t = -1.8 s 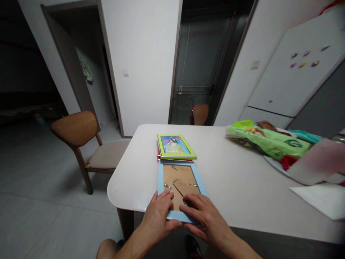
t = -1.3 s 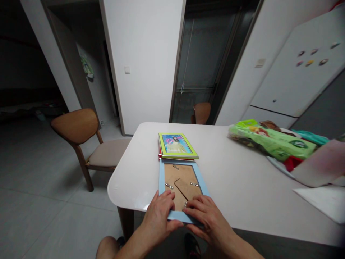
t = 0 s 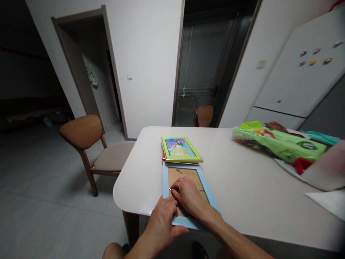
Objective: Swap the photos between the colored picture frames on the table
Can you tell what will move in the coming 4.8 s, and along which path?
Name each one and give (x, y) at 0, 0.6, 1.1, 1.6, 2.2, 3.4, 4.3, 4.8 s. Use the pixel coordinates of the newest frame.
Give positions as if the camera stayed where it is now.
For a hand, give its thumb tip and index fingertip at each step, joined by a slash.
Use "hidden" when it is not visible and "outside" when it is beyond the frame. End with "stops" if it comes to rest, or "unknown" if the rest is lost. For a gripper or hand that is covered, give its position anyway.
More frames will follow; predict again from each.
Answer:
light blue picture frame: (187, 191) (190, 198) (191, 198) (191, 199) (202, 197) (257, 184) (254, 186) (254, 186)
lime green picture frame: (181, 148) (181, 148) (181, 148) (181, 148) (181, 148) (181, 148) (179, 151) (191, 179)
photo of woman in yellow dress with paper insert: (180, 148) (180, 148) (180, 148) (180, 148) (180, 148) (180, 148) (179, 151) (193, 179)
left hand: (190, 236)/(181, 218) (191, 250)/(184, 224) (191, 251)/(185, 224) (190, 251)/(185, 216) (211, 245)/(215, 221) (247, 209)/(240, 193) (172, 160)/(172, 162) (189, 180)/(185, 171)
right hand: (174, 189)/(171, 192) (180, 176)/(179, 177) (182, 173)/(183, 175) (183, 171)/(183, 173) (226, 184)/(220, 181) (277, 184)/(267, 177) (184, 169)/(182, 162) (200, 169)/(197, 158)

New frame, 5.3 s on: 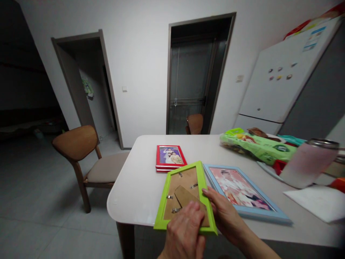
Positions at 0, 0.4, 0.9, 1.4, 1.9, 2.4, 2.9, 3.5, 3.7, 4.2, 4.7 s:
lime green picture frame: (184, 196) (168, 194) (176, 213) (173, 207) (188, 197) (184, 198) (180, 199) stops
photo of woman in yellow dress with paper insert: (175, 189) (169, 193) (176, 212) (173, 207) hidden hidden hidden hidden hidden hidden hidden
left hand: (200, 232)/(204, 207) (154, 194)/(148, 183) (158, 235)/(157, 227) (157, 226)/(158, 218) (204, 234)/(203, 205) (188, 236)/(182, 206) (172, 219)/(163, 195) stops
right hand: (202, 187)/(191, 181) (179, 202)/(176, 189) (187, 214)/(181, 198) (184, 220)/(181, 204) (205, 192)/(195, 181) (203, 204)/(196, 191) (201, 204)/(197, 196) (165, 197)/(164, 199) (164, 195)/(164, 198) (177, 192)/(175, 191) (191, 191)/(188, 193)

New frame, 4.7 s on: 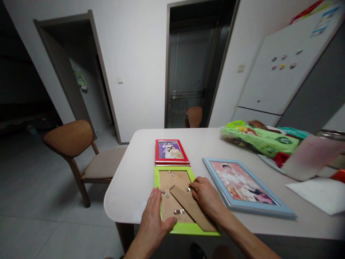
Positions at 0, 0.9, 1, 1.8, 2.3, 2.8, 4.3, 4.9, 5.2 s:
brown backing board with stand: (180, 195) (180, 195) (180, 195) (178, 191) (152, 190) (132, 194) (127, 197) stops
photo of woman in yellow dress with paper insert: hidden hidden hidden hidden (178, 195) (178, 195) (150, 190) (155, 196) (156, 196)
left hand: (171, 217)/(161, 191) (172, 218)/(160, 191) (172, 218)/(160, 191) (169, 212)/(159, 189) (142, 189)/(144, 187) (122, 192)/(121, 186) (141, 199)/(137, 181) (139, 209)/(136, 193) (141, 205)/(139, 195)
right hand: (192, 187)/(188, 189) (171, 175)/(170, 175) (171, 175)/(169, 175) (182, 198)/(178, 190) (174, 195)/(170, 187) (195, 192)/(194, 181) (201, 187)/(201, 174) (194, 188)/(191, 179) (171, 191)/(168, 182)

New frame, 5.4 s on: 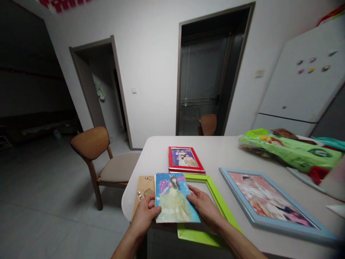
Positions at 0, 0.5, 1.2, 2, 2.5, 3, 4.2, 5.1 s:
photo of woman in yellow dress with paper insert: (175, 198) (184, 184) (184, 188) (188, 193) (213, 205) (217, 205) (207, 201) (202, 202)
left hand: (164, 208)/(162, 199) (175, 182)/(174, 175) (177, 183)/(177, 179) (181, 193)/(182, 187) (197, 209)/(199, 197) unknown
right hand: (186, 195)/(181, 183) (198, 187)/(196, 181) (197, 189)/(192, 181) (199, 189)/(192, 183) (217, 182)/(202, 182) (207, 185)/(201, 184) (213, 187)/(207, 180) (206, 190)/(202, 186)

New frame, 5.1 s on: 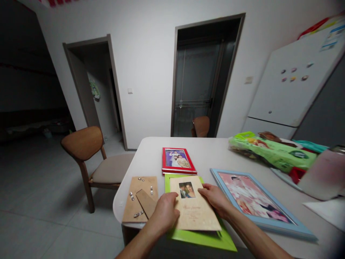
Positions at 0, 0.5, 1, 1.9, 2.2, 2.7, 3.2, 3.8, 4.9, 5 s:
brown backing board with stand: (141, 198) (141, 198) (141, 198) (146, 196) (179, 200) (190, 202) stops
left hand: (175, 211)/(179, 195) (175, 212)/(182, 209) (176, 212)/(183, 208) (134, 221)/(137, 199) (172, 227)/(171, 203) (186, 230)/(181, 210) (194, 241)/(187, 219) (198, 250)/(187, 220) (196, 254)/(187, 222) (196, 254)/(187, 223)
right hand: (197, 191)/(193, 186) (198, 190)/(198, 193) (198, 192)/(198, 190) (156, 213)/(151, 200) (192, 217)/(184, 205) (204, 220)/(195, 209) (201, 201)/(195, 197) (206, 201)/(202, 203) (201, 234)/(190, 231) (202, 236)/(191, 233)

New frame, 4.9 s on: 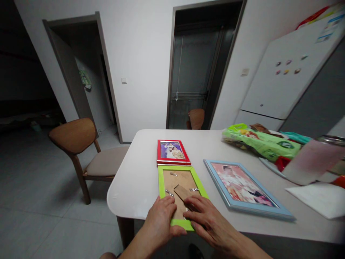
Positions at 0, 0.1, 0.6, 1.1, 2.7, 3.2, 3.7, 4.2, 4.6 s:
lime green picture frame: (183, 194) (183, 194) (183, 194) (183, 195) (182, 188) (193, 183) (250, 180) (245, 182) (245, 182)
photo of woman in yellow dress with paper insert: hidden hidden hidden hidden hidden (196, 182) (251, 179) (245, 182) (245, 182)
left hand: (188, 239)/(180, 210) (187, 239)/(180, 212) (186, 238)/(178, 218) (184, 239)/(176, 219) (178, 223)/(187, 205) (189, 194)/(179, 181) (243, 203)/(241, 187) (192, 183)/(186, 174) (167, 172)/(164, 171)
right hand: (193, 221)/(183, 219) (194, 223)/(183, 221) (172, 195)/(167, 194) (173, 188)/(168, 186) (229, 216)/(216, 212) (207, 194)/(192, 189) (270, 179)/(259, 175) (226, 168)/(223, 163) (176, 165)/(173, 160)

